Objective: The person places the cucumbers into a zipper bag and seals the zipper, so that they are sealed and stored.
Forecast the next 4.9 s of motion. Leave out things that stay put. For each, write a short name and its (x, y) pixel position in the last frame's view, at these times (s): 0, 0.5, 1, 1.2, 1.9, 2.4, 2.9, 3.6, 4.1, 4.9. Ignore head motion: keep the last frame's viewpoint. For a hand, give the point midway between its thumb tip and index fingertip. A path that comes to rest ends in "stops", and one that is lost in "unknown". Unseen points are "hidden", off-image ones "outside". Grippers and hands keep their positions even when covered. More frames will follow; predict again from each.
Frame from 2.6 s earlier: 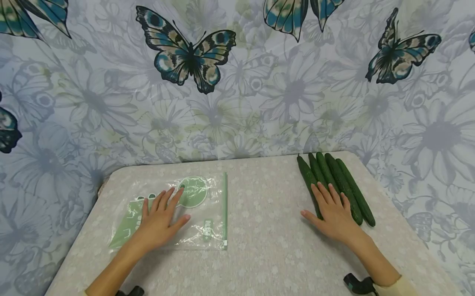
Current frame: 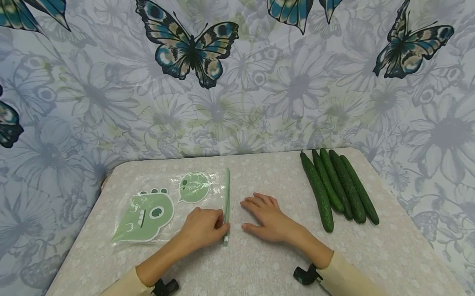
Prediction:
left hand: (217, 226) (215, 228) (211, 228) (207, 226) (206, 220) (205, 224) (205, 222) (207, 212) stops
right hand: (236, 214) (224, 220) (224, 226) (224, 229) (224, 231) (224, 231) (224, 232) (223, 233) (237, 222) (282, 200)

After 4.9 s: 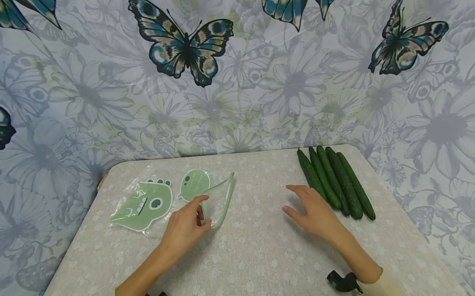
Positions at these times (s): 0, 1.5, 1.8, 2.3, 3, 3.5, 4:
long green cucumber: (314, 183) (315, 187) (316, 184) (323, 176) (323, 174) (321, 174) (311, 181)
right hand: (279, 198) (314, 201) (316, 197) (333, 188) (336, 182) (336, 183) (328, 188)

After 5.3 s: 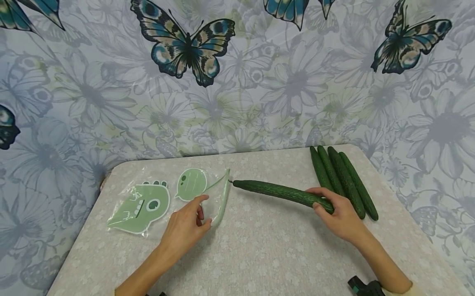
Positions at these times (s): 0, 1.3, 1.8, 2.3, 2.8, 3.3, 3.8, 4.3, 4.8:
clear zipper bag with green dinosaur print: (171, 202) (176, 203) (177, 204) (178, 204) (182, 205) (184, 205) (185, 205) stops
long green cucumber: (284, 192) (260, 187) (246, 186) (237, 185) (229, 184) (225, 183) (220, 181) (224, 182) (226, 182)
left hand: (203, 208) (211, 213) (213, 214) (216, 216) (219, 218) (221, 220) (223, 221) (222, 219) (223, 225)
right hand: (303, 197) (277, 189) (264, 187) (255, 185) (247, 186) (243, 184) (240, 184) (246, 187) (247, 186)

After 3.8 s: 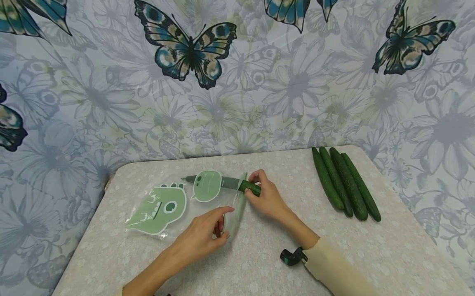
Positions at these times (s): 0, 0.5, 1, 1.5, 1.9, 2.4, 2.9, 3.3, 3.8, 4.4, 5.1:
long green cucumber: (223, 182) (226, 183) (228, 183) (220, 181) (218, 181) (219, 186) (217, 186) (209, 185) (204, 188) (203, 189) (197, 192)
left hand: (225, 221) (224, 220) (225, 225) (228, 225) (228, 226) (228, 226) (229, 227) stops
right hand: (242, 185) (248, 188) (249, 187) (240, 184) (237, 185) (243, 192) (242, 184) (237, 182) (233, 186) (233, 192) (230, 190)

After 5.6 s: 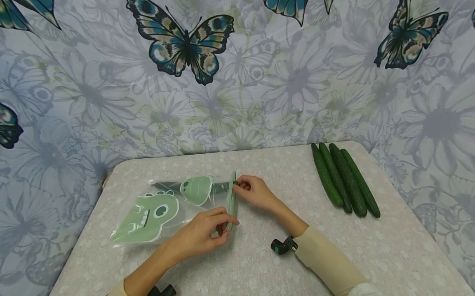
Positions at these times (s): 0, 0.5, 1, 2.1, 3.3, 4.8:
clear zipper bag with green dinosaur print: (178, 208) (182, 206) (187, 204) (185, 203) (186, 203) (190, 202)
long green cucumber: (197, 188) (200, 185) (208, 185) (204, 182) (203, 182) (203, 188)
left hand: (227, 229) (221, 223) (208, 216) (220, 216) (225, 223) (223, 216)
right hand: (227, 187) (230, 187) (236, 188) (228, 189) (227, 188) (304, 187)

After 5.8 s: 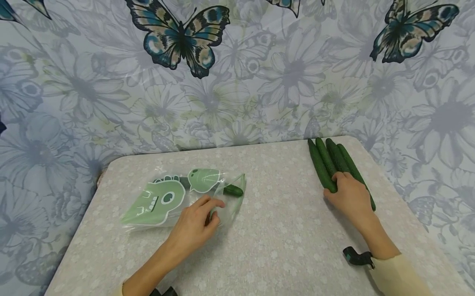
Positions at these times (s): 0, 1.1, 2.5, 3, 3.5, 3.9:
slender green cucumber: (321, 171) (324, 170) (287, 196) (272, 195) (256, 195) (238, 193)
right hand: (323, 185) (336, 178) (305, 197) (290, 196) (272, 195) (254, 192)

